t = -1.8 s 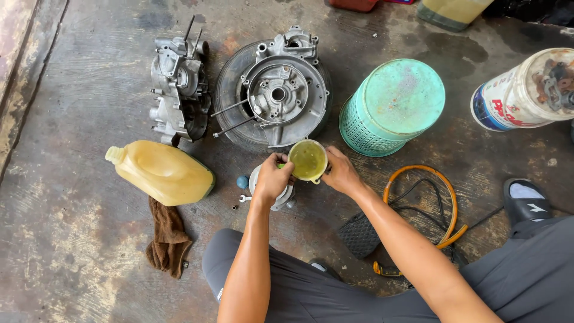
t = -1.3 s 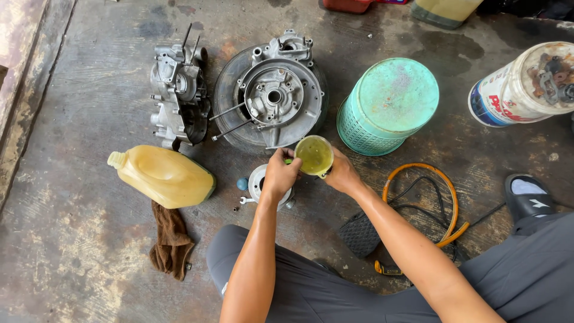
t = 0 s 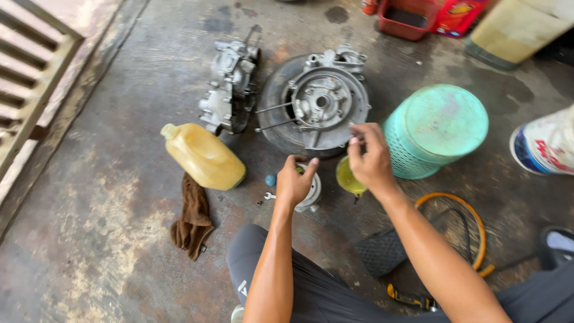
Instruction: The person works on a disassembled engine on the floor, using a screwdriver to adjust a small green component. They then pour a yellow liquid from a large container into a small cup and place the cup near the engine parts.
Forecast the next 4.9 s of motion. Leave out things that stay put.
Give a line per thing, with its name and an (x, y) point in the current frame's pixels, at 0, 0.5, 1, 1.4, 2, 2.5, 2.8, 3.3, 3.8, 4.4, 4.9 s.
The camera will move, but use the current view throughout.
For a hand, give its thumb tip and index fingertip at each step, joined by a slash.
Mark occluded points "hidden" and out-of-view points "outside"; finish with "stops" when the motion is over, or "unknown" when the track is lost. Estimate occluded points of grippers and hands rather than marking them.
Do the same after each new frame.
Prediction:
yellow plastic jug: (206, 157) (197, 151) (175, 123) (348, 94) (487, 172) (427, 188) (417, 191) (418, 194) (424, 190) (429, 188) (430, 191)
yellow funnel on green bottle: (352, 176) (352, 176) (352, 176) (352, 176) (352, 176) (353, 167) (350, 166) (348, 162) stops
small green bottle cap: (300, 170) (206, 204) (252, 175) (284, 155) (329, 132) (322, 128) stops
left hand: (316, 161)/(304, 162) (190, 203)/(187, 199) (204, 189)/(210, 189) (286, 156)/(279, 148) (335, 136)/(324, 131) (340, 158)/(330, 156) (339, 155)/(333, 155) (335, 154)/(330, 155) stops
right hand: (354, 141)/(349, 128) (187, 163)/(195, 134) (191, 112)/(185, 89) (400, 79)/(396, 29) (542, 188)/(566, 146) (434, 181)/(427, 161) (410, 186)/(403, 167) (393, 180)/(387, 166) (384, 171)/(378, 160) (380, 171)/(375, 160) (378, 171)/(376, 163)

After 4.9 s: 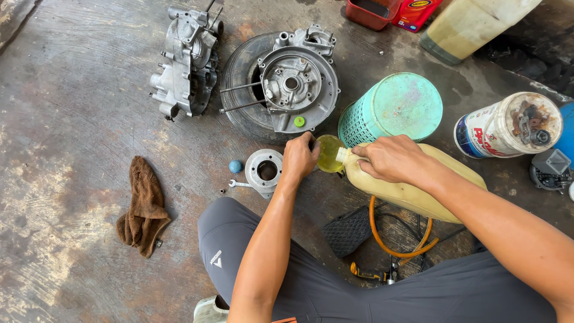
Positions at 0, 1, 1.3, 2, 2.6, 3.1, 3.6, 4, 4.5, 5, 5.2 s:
right hand: (364, 163)/(359, 156) (357, 161)/(362, 159) (356, 160)/(363, 158) (355, 160)/(363, 160) (354, 160)/(362, 160) (353, 159)/(362, 158) stops

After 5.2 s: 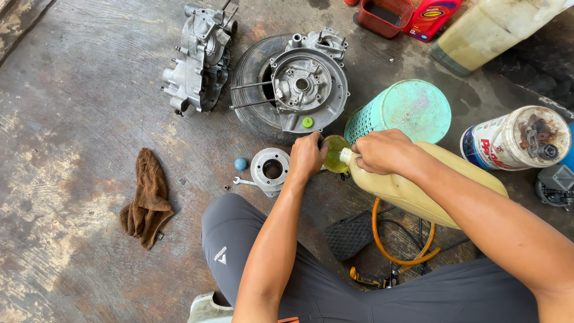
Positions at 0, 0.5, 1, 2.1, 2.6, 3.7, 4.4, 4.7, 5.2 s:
yellow plastic jug: (424, 185) (424, 184) (424, 185) (424, 185) (418, 189) (402, 185) (413, 197) (393, 206) (401, 202)
left hand: (327, 144)/(322, 145) (327, 144)/(322, 144) (326, 145)/(322, 145) (326, 145)/(321, 145) (324, 146)/(320, 147) (329, 149)/(319, 150) (240, 143)/(239, 143) (249, 171)/(252, 161) (277, 135)/(274, 131)
right hand: (360, 161)/(368, 160) (359, 161)/(367, 160) (358, 161)/(366, 160) (358, 161)/(366, 160) (363, 162)/(368, 161) (411, 171)/(409, 148) (432, 200)/(423, 158) (408, 209)/(407, 191) (422, 209)/(416, 175)

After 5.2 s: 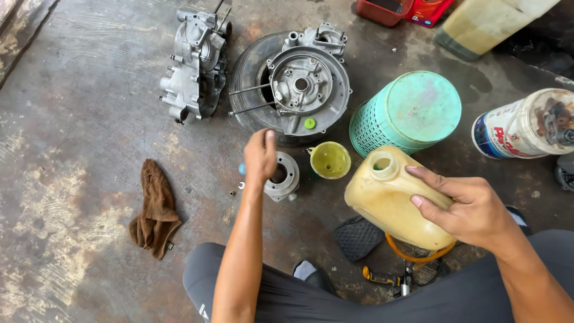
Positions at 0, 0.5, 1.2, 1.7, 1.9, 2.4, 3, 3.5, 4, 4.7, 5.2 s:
yellow plastic jug: (399, 199) (400, 210) (365, 217) (418, 229) (431, 219) (474, 196) outside outside (557, 29) (508, 42) (505, 41)
blue jug cap: (242, 169) (248, 174) (279, 176) (420, 203) (444, 184) (504, 137) outside outside outside outside outside
turquoise plastic basket: (408, 113) (408, 113) (408, 113) (408, 113) (408, 113) (408, 113) (408, 113) (408, 113) (408, 113) (408, 113) (419, 106)
left hand: (271, 134)/(268, 129) (242, 181)/(246, 166) (278, 183)/(275, 171) (393, 216)/(418, 193) (438, 196)/(415, 163) (498, 153)/(465, 131) outside outside outside (476, 25)/(465, 9) (425, 89)/(391, 108)
right hand: (421, 206)/(414, 170) (414, 221)/(415, 206) (372, 226)/(357, 201) (420, 233)/(410, 203) (436, 226)/(427, 192) (489, 192)/(483, 156) outside outside outside (527, 22)/(530, 11) (468, 80)/(455, 81)

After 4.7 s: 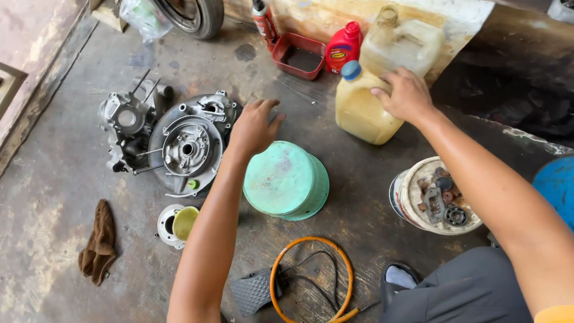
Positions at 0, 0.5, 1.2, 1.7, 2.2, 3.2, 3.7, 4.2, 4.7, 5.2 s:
yellow plastic jug: (370, 108) (377, 80) stops
turquoise plastic basket: (285, 180) (281, 175) (291, 126) (282, 121) stops
orange hose: (311, 282) (311, 282) (311, 282) (303, 272) (287, 196) hidden hidden hidden hidden hidden
left hand: (283, 119)/(278, 104) (238, 178)/(241, 184) (267, 120)/(254, 117) (277, 253)/(274, 253) (266, 224)/(263, 230) unknown
right hand: (375, 92)/(382, 80) (299, 159)/(310, 152) (316, 108)/(326, 98) (303, 239)/(299, 228) (305, 158)/(305, 150) unknown

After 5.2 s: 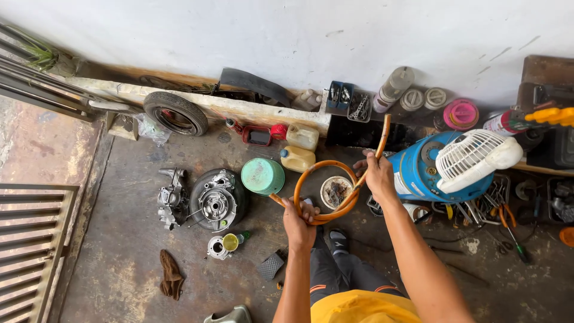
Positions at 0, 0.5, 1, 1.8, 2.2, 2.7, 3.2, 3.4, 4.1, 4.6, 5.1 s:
orange hose: (328, 188) (311, 182) (313, 189) (306, 144) (301, 83) (291, 75) hidden hidden hidden hidden hidden
left hand: (281, 199)/(299, 198) (272, 188)/(274, 183) (294, 170)/(291, 179) (292, 137)/(294, 133) (275, 111)/(275, 112) (278, 126)/(279, 128) (261, 162)/(279, 156) (194, 205)/(221, 184) (163, 278)/(169, 272) (169, 244)/(175, 243) (201, 231)/(204, 224)
right hand: (370, 154)/(362, 153) (396, 128)/(388, 128) (329, 174)/(318, 170) (318, 123)/(325, 116) (311, 82)/(315, 73) (310, 89)/(319, 76) (265, 187)/(257, 178) (297, 160)/(304, 157) (240, 215)/(241, 211) (226, 226)/(228, 221) (225, 232)/(232, 212)

